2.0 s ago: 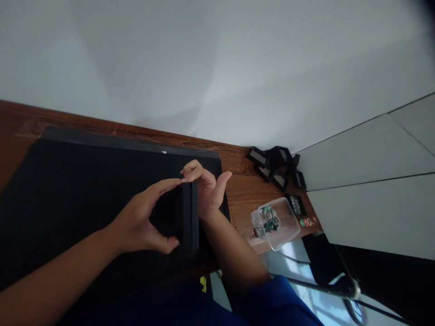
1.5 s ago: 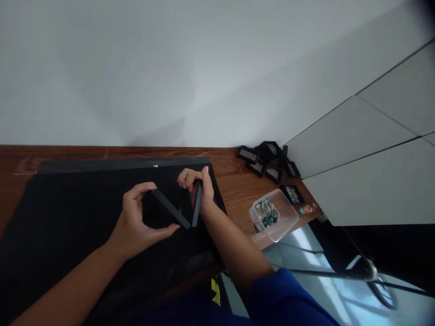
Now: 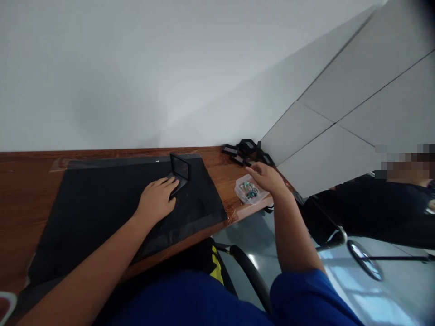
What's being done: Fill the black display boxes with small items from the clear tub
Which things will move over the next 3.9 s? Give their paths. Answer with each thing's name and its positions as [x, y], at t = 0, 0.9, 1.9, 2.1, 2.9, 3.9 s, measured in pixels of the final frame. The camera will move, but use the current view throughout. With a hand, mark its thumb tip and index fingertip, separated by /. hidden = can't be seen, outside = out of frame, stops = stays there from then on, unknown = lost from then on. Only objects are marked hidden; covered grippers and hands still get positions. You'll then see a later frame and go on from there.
small pale trinket: hidden hidden [220, 179] [184, 180] [182, 183] [175, 184]
left hand: [172, 195]/[178, 183] [158, 185]/[160, 184] [168, 183]/[170, 179] [180, 191]/[182, 178] [182, 190]/[183, 183] [175, 186]/[177, 181]
right hand: [245, 168]/[247, 171] [244, 189]/[242, 188] [219, 180]/[222, 181] [181, 182]/[185, 184] [178, 186]/[181, 192] [241, 191]/[241, 186]

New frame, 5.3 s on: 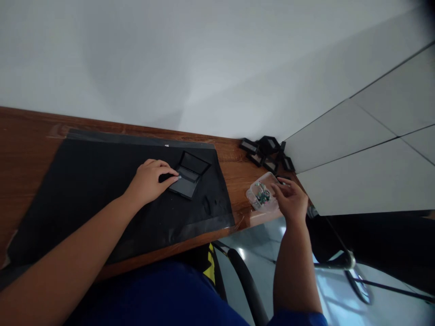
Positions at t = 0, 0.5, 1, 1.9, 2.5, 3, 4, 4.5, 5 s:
small teal trinket: [274, 186] [272, 185] [269, 187] [188, 179] [184, 177] [190, 183] [183, 175] stops
right hand: [271, 184]/[275, 179] [270, 185]/[270, 184] [271, 192]/[269, 185] [193, 180]/[186, 182] [190, 178]/[183, 178] [198, 186]/[191, 183] [187, 180]/[184, 178] [184, 182]/[182, 182] [185, 179]/[183, 173]

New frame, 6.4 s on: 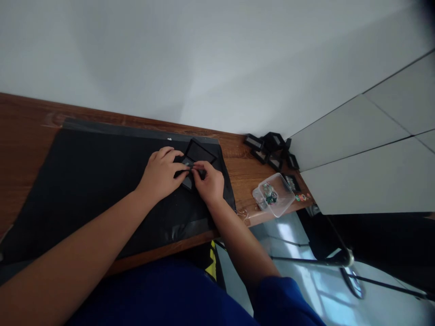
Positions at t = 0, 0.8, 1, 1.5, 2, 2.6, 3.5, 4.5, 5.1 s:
left hand: [183, 169]/[187, 169] [184, 171]/[184, 173] [185, 171]/[184, 172] [187, 172]/[188, 172] [194, 173]/[192, 175] [191, 168]/[193, 170] [179, 168]/[181, 168] [187, 172]/[188, 174] [192, 173]/[191, 176]
right hand: [194, 170]/[191, 165] [191, 173]/[187, 170] [191, 173]/[189, 169] [188, 172]/[193, 167] [196, 166]/[201, 164] [193, 171]/[203, 166] [192, 175]/[191, 174] [190, 171]/[186, 169] [193, 172]/[191, 167]

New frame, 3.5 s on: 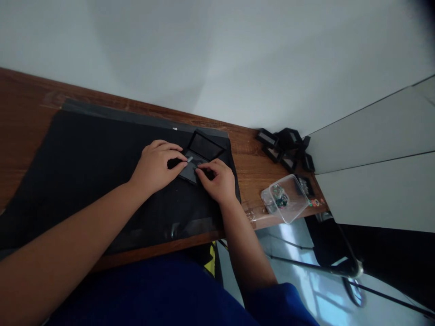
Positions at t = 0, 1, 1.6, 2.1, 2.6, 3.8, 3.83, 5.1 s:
left hand: [184, 161]/[186, 161] [192, 166]/[193, 168] [197, 169]/[196, 171] [197, 169]/[196, 173] [179, 158]/[180, 143] [185, 162]/[189, 161] [185, 163]/[189, 162] [185, 166]/[192, 164]
right hand: [198, 169]/[196, 168] [195, 166]/[191, 163] [198, 168]/[196, 161] [192, 174]/[193, 167] [192, 166]/[196, 161] [193, 166]/[191, 163] [193, 166]/[190, 163] [279, 200]/[283, 195]

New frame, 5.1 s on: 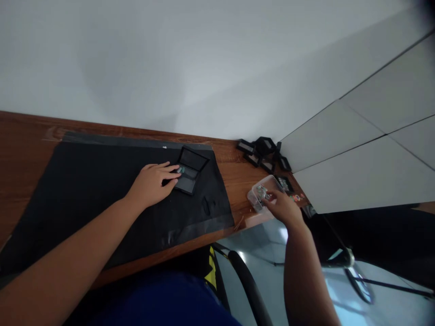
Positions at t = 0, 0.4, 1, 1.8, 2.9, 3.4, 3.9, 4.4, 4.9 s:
small silvery trinket: hidden hidden [269, 193] [192, 174] [189, 176] [187, 171] stops
right hand: [265, 199]/[267, 195] [262, 202]/[259, 202] [275, 194]/[269, 188] [193, 175]/[189, 174] [191, 176]/[190, 176] [190, 175]/[186, 167] [187, 175]/[189, 179] stops

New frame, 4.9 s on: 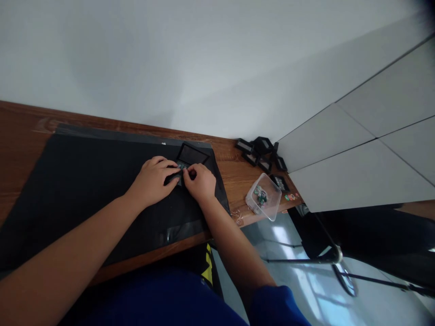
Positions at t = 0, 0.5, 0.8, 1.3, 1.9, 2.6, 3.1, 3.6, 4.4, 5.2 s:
left hand: [177, 177]/[181, 171] [178, 177]/[181, 172] [178, 178]/[182, 173] [176, 177]/[179, 174] [175, 175]/[180, 170] [175, 176]/[180, 169] [175, 176]/[182, 169] [176, 175]/[182, 167] [176, 175]/[181, 162] [178, 176]/[181, 168]

